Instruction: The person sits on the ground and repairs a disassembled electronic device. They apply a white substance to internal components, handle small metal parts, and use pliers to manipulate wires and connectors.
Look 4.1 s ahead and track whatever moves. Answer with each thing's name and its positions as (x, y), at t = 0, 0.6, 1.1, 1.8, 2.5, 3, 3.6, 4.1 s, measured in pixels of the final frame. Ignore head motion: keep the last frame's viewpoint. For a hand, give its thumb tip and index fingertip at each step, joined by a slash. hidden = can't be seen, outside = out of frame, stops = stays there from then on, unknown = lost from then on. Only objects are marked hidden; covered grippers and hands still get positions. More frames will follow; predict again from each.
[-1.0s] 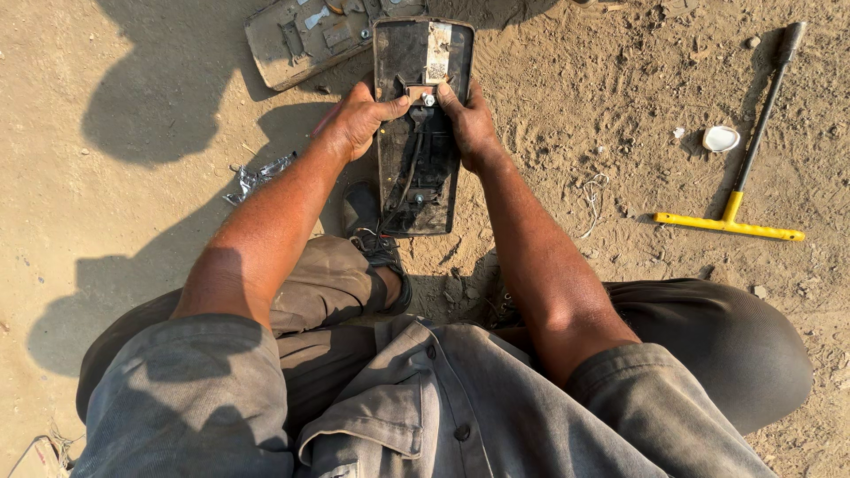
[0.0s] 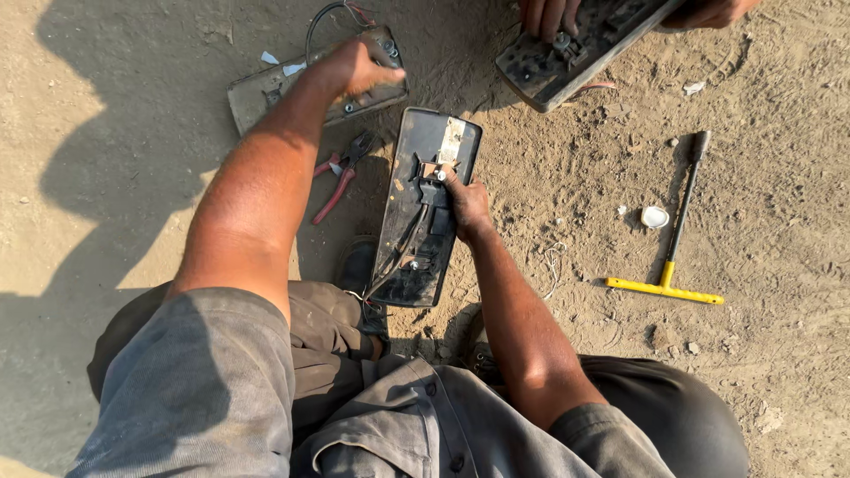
black rectangular device housing with wires: (424, 207) (451, 181) (512, 212) (419, 201) (422, 219) (388, 225) (354, 247) (354, 247)
yellow-shafted screwdriver with green handle: hidden hidden outside (477, 54) (465, 167) (426, 168) (386, 175) (397, 190)
left hand: (399, 83)/(385, 74) (451, 3)/outside (473, 50)/(468, 39) (325, 229)/(332, 217) (475, 196)/(481, 191) (447, 184)/(448, 179) (394, 204)/(400, 202) (411, 210)/(413, 207)
right hand: (444, 170)/(447, 176) (496, 221)/(488, 233) (527, 232)/(526, 243) (492, 231)/(475, 216) (477, 242)/(455, 230) (447, 238)/(427, 235) (405, 281)/(406, 298) (445, 240)/(446, 234)

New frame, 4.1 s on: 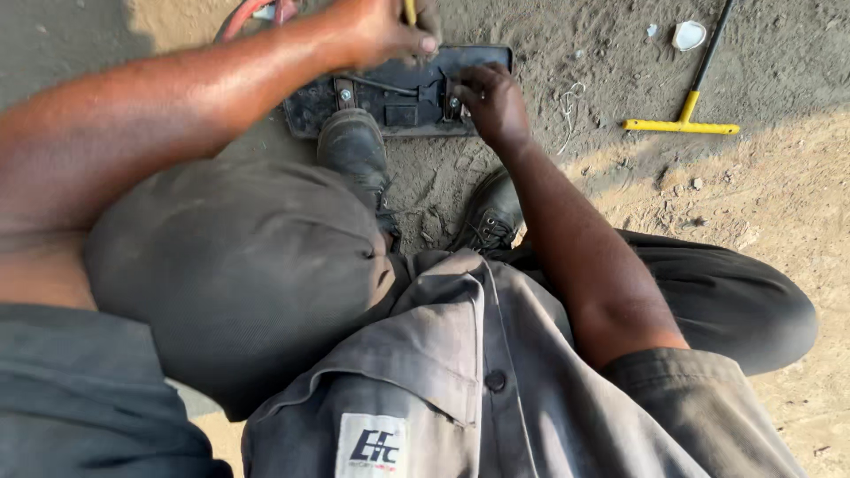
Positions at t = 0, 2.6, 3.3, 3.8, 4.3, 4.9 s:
black rectangular device housing with wires: (398, 93) (398, 93) (398, 93) (400, 91) (434, 52) (538, 1)
yellow-shafted screwdriver with green handle: (410, 12) (559, 7) hidden hidden hidden outside
left hand: (433, 46)/(433, 41) (564, 29)/(558, 23) unknown

